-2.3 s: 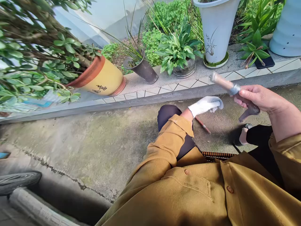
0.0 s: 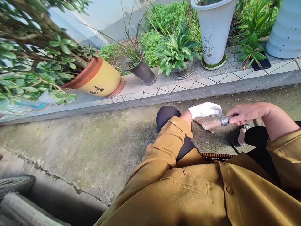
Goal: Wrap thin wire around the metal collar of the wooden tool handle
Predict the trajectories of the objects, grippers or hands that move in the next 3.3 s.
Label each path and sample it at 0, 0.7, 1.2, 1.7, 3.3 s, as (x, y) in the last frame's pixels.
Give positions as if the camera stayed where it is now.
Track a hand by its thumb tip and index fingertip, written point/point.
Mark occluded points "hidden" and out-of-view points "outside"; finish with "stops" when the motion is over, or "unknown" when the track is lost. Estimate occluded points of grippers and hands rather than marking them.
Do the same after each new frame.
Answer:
wooden-handled tool with wire-wrapped collar: (230, 120) (231, 120) (238, 92) (227, 120) (233, 95)
left hand: (223, 115)/(220, 115) (222, 115)/(219, 116) (223, 114)/(222, 117) (218, 109)/(216, 111) (222, 106)/(222, 111)
right hand: (229, 124)/(237, 124) (228, 123)/(237, 123) (232, 94)/(237, 99) (224, 121)/(233, 122) (229, 97)/(235, 104)

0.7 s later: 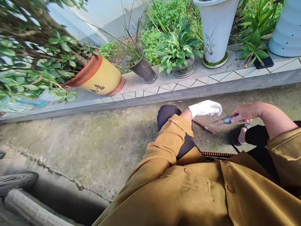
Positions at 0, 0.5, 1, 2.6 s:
wooden-handled tool with wire-wrapped collar: (231, 119) (239, 91) (228, 119) (234, 94)
left hand: (223, 114)/(220, 115) (224, 112)/(222, 116) (219, 107)/(217, 110) (223, 104)/(222, 110)
right hand: (229, 122)/(238, 122) (233, 93)/(238, 98) (225, 120)/(234, 121) (230, 95)/(236, 102)

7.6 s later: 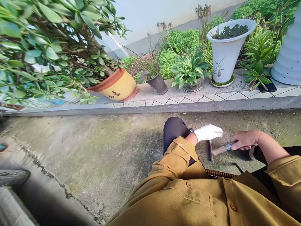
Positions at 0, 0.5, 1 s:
wooden-handled tool with wire-wrapped collar: (232, 146) (235, 126) (236, 119)
right hand: (230, 147)/(237, 147) (231, 129)/(237, 130) (231, 118)/(232, 125)

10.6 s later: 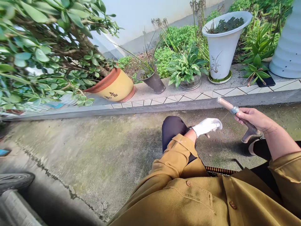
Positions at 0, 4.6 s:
wooden-handled tool with wire-wrapped collar: (238, 114) (232, 131)
right hand: (235, 113)/(238, 120) (230, 135)/(233, 137)

